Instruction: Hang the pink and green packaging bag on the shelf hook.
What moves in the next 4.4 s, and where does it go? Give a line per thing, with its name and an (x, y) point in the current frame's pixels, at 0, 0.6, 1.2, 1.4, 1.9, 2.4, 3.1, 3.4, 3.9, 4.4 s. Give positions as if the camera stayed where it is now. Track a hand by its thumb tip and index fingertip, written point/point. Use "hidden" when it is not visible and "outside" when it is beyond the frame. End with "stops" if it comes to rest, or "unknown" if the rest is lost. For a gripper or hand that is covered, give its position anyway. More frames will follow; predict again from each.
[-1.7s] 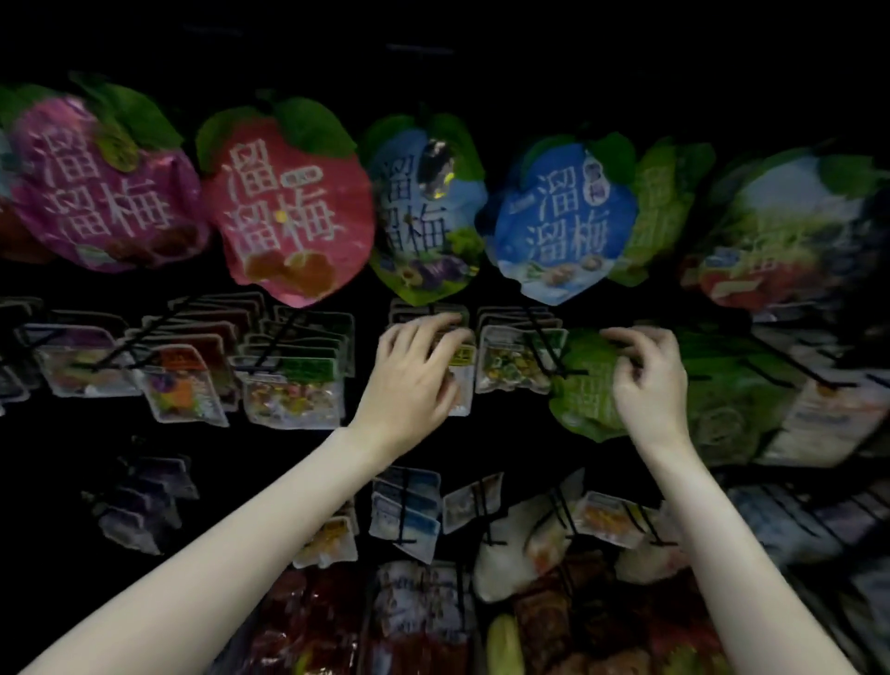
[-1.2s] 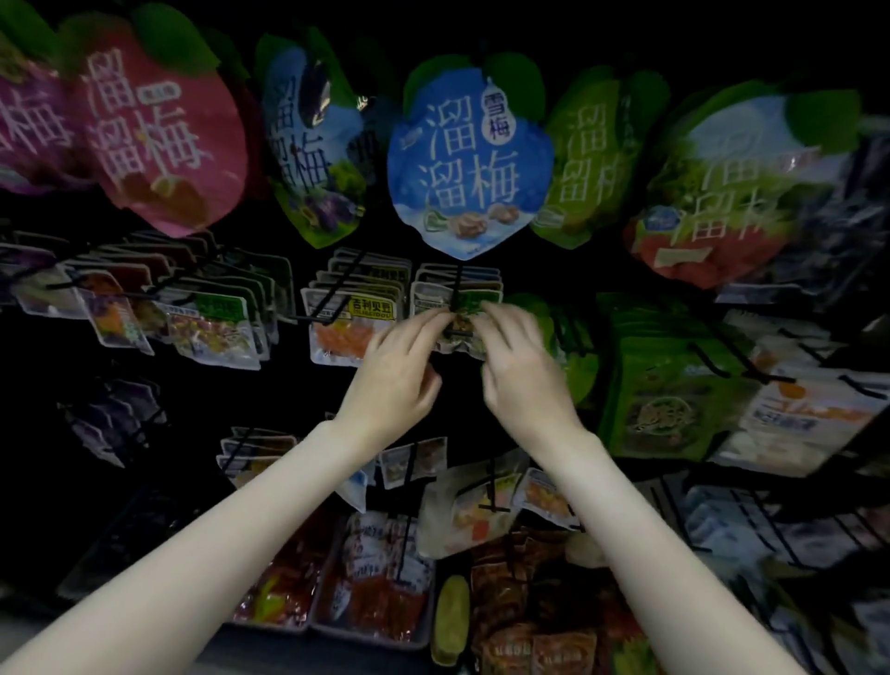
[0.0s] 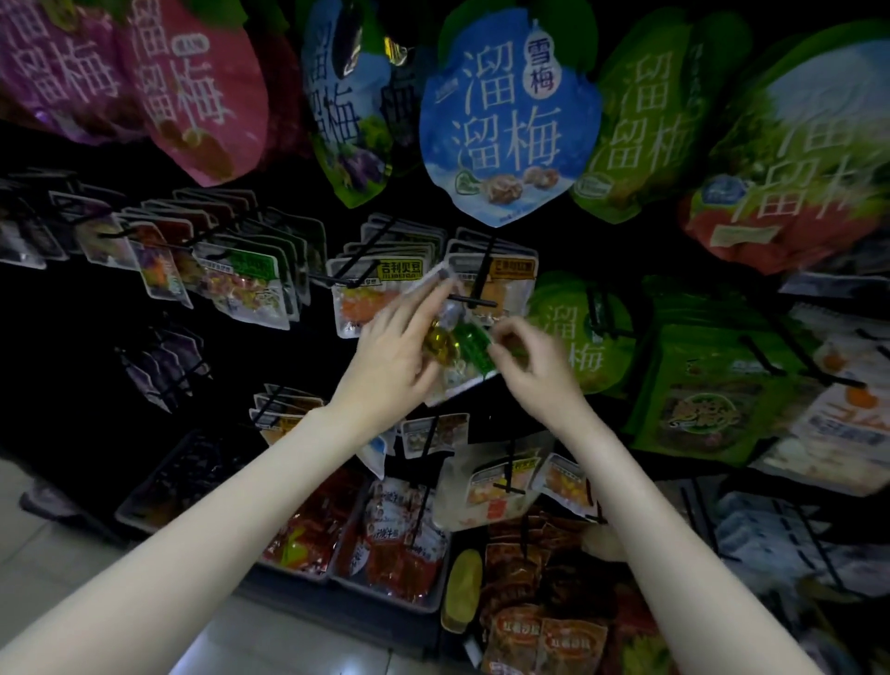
green-label wrapped candy pack: (452, 341) (252, 341) (244, 285) (248, 277) stops
orange mango candy pack: (501, 285) (501, 285) (501, 285) (501, 285) (501, 285) (476, 304) (412, 404) (322, 424) (278, 500) (268, 452)
left hand: (435, 352)/(450, 280) (222, 297)/(227, 300) (193, 260)/(196, 237) (191, 289)/(201, 265) (348, 317)/(355, 295) (355, 311)/(359, 263) (292, 368)/(294, 313) (281, 413)/(294, 383) (186, 469)/(207, 458) (166, 459)/(191, 449)
right hand: (485, 342)/(483, 344) (239, 321)/(238, 287) (248, 278)/(253, 239) (293, 320)/(300, 286) (490, 332)/(522, 294) (498, 300)/(495, 293) (436, 375)/(433, 371) (336, 389)/(330, 383) (301, 470)/(271, 458) (293, 441)/(279, 416)

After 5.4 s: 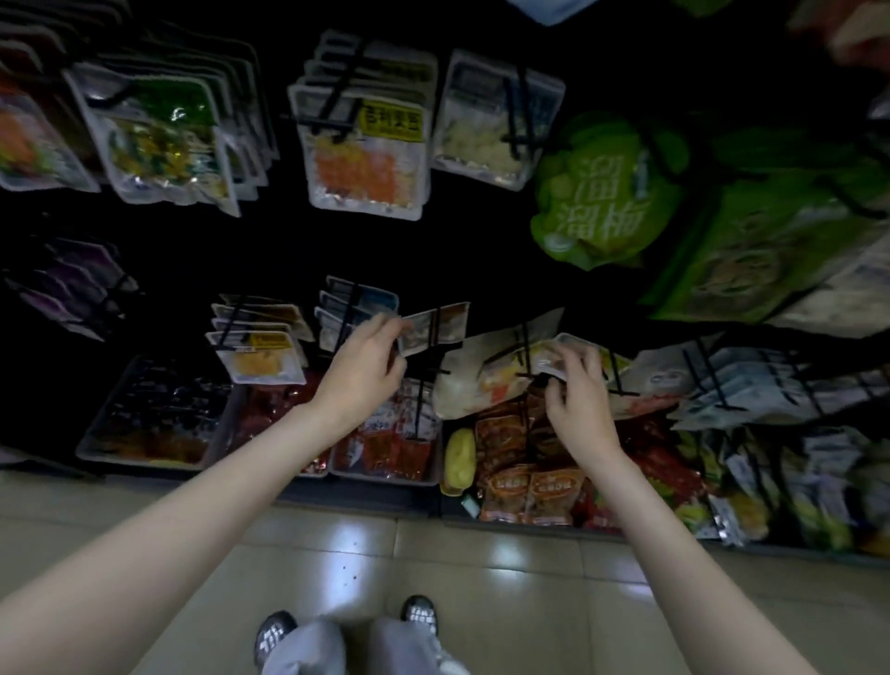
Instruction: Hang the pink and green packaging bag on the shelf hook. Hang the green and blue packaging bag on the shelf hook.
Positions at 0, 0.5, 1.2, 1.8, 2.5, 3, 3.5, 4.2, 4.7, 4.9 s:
yellow-label jelly bean pack: (584, 359) (587, 363) (573, 460) (303, 240) (320, 205) (306, 159) (357, 166) stops
green plum snack bag: (606, 192) (606, 192) (606, 192) (606, 192) (606, 192) (606, 192) (606, 192) (619, 288) (734, 174) (773, 113)
left hand: (395, 351)/(408, 325) (498, 386)/(513, 346) (535, 386)/(545, 344) (249, 179)/(297, 150) (274, 216)/(309, 159) (308, 223)/(337, 142) (435, 249)/(468, 196) (509, 211)/(541, 152) (746, 130)/outside (781, 51)/outside
right hand: (551, 374)/(547, 343) (618, 364)/(613, 342) (601, 431)/(586, 424) (394, 195)/(350, 160) (405, 188)/(371, 135) (413, 213)/(367, 133) (662, 260)/(690, 217) (680, 259)/(690, 261) outside outside

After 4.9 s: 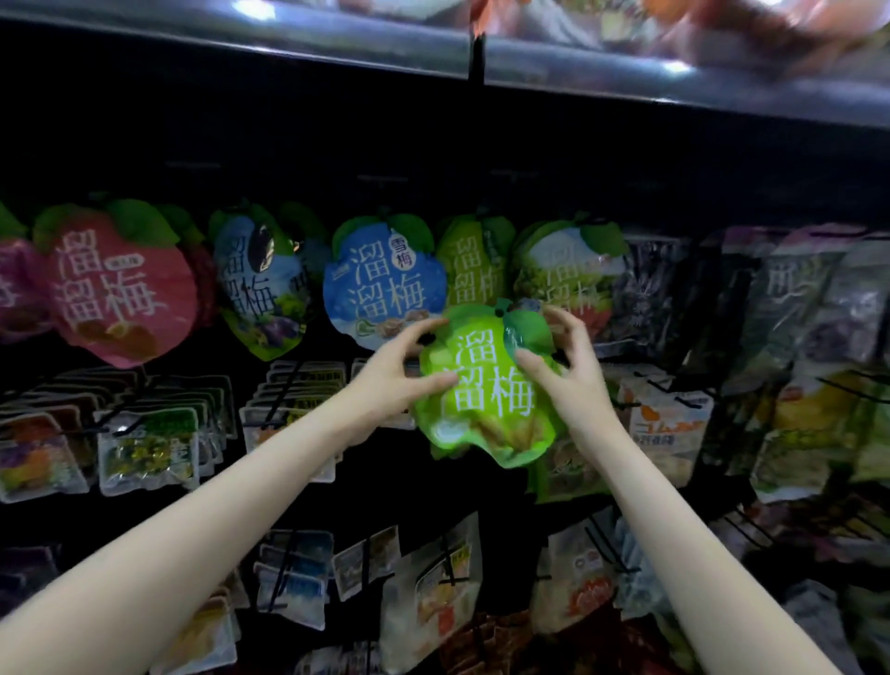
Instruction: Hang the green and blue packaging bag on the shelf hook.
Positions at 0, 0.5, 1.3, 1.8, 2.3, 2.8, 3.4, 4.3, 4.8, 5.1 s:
green plum snack bag: (489, 384) (491, 271) (480, 273) (488, 273) (488, 273) (488, 273) hidden hidden hidden hidden
green plum snack bag: (465, 407) (465, 407) (465, 407) (469, 409) (466, 437) (522, 439) (491, 286) (510, 292) (515, 284) (511, 292)
left hand: (459, 373)/(453, 312) (478, 274)/(448, 202) (452, 330)/(459, 298) (436, 409)/(436, 378) (437, 413)/(432, 390) (473, 412)/(478, 375) (445, 254)/(474, 200) (473, 254)/(491, 219) (487, 250)/(500, 201) (491, 258)/(502, 220)
right hand: (514, 346)/(536, 311) (498, 251)/(509, 201) (509, 280)/(504, 225) (483, 415)/(504, 385) (500, 426)/(499, 418) (553, 401)/(548, 383) (536, 237)/(506, 213) (567, 249)/(545, 215) (564, 250)/(549, 209) (555, 254)/(537, 216)

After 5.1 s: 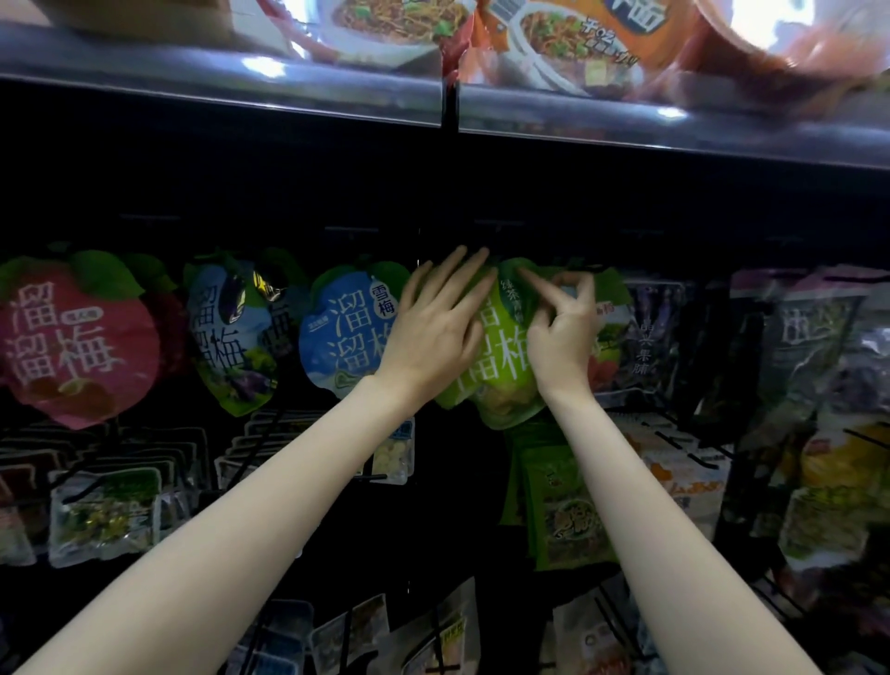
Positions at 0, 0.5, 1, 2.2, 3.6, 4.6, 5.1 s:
green plum snack bag: (501, 342) (483, 332) stops
blue-label milk tablet pack: (389, 452) (389, 452) (389, 452) (367, 459) stops
yellow-label jelly bean pack: (432, 665) (432, 665) (432, 665) (432, 665) (432, 665) outside (323, 627)
left hand: (475, 309)/(488, 269) (481, 253)/(481, 235) (457, 295)/(464, 245) (300, 513)/(316, 471) (319, 669)/(337, 621) outside/(381, 668) (280, 631)/(288, 579)
right hand: (546, 303)/(526, 264) (544, 295)/(521, 257) (525, 315)/(512, 269) (400, 460)/(397, 457) (445, 625)/(423, 613) outside (346, 576)/(336, 569)

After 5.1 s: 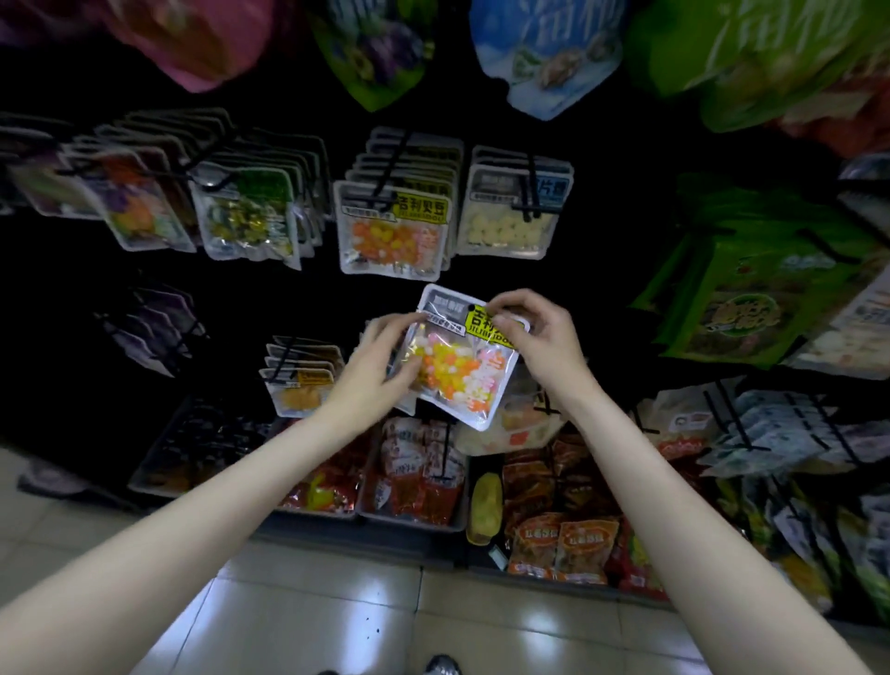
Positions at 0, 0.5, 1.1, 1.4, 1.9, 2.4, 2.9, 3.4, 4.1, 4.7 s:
yellow-label jelly bean pack: (462, 356) (376, 266) (382, 265) (382, 266) (390, 265) (388, 231) (395, 228) (395, 228) (395, 228) hidden
yellow-label jelly bean pack: hidden hidden hidden hidden hidden hidden (534, 405) (527, 431) (409, 335) (392, 263)
left hand: (424, 351)/(429, 309) (366, 266)/(343, 185) (372, 265)/(352, 193) (371, 268)/(355, 193) (381, 287)/(385, 223) (364, 286)/(387, 216) (454, 409)/(469, 364) (461, 435)/(473, 389) (390, 316)/(393, 254) (375, 213)/(372, 201)
right hand: (491, 318)/(482, 309) (405, 226)/(397, 202) (411, 232)/(399, 203) (407, 231)/(401, 199) (404, 229)/(394, 201) (423, 227)/(402, 179) (582, 391)/(571, 362) (555, 428)/(545, 414) (441, 293)/(418, 274) (419, 236)/(404, 203)

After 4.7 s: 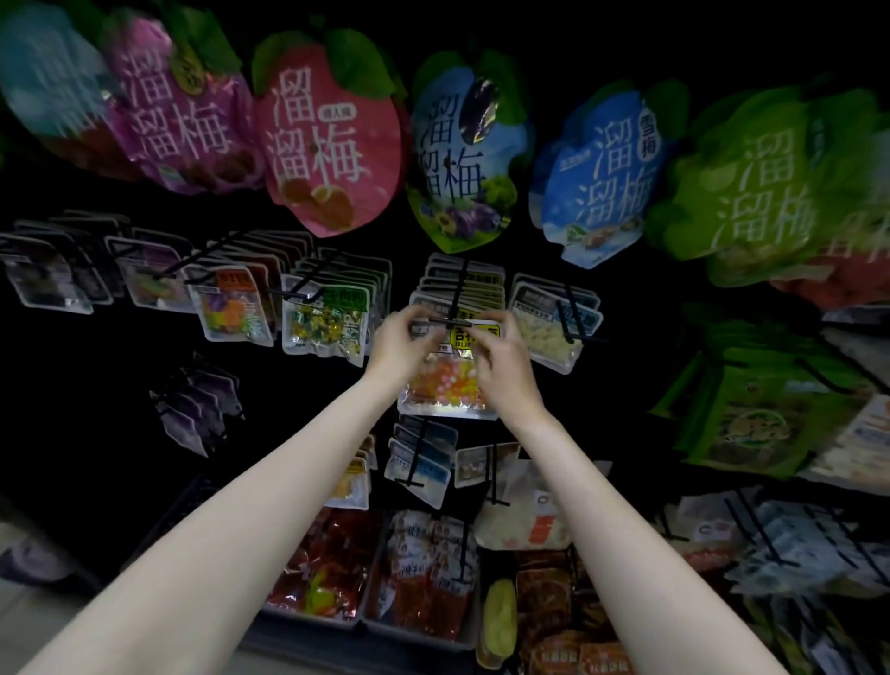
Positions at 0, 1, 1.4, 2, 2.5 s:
green-label wrapped candy pack: (325, 319) (322, 316) (296, 329) (286, 322) (270, 312)
yellow-label jelly bean pack: (449, 367) (452, 346) stops
left hand: (441, 327)/(437, 316) (298, 355)/(298, 305) (278, 349)/(295, 305) (216, 325)/(239, 297) (197, 196)/(200, 128)
right hand: (477, 348)/(465, 320) (338, 321)/(381, 291) (279, 358)/(311, 319) (327, 319)/(328, 310) (281, 175)/(285, 96)

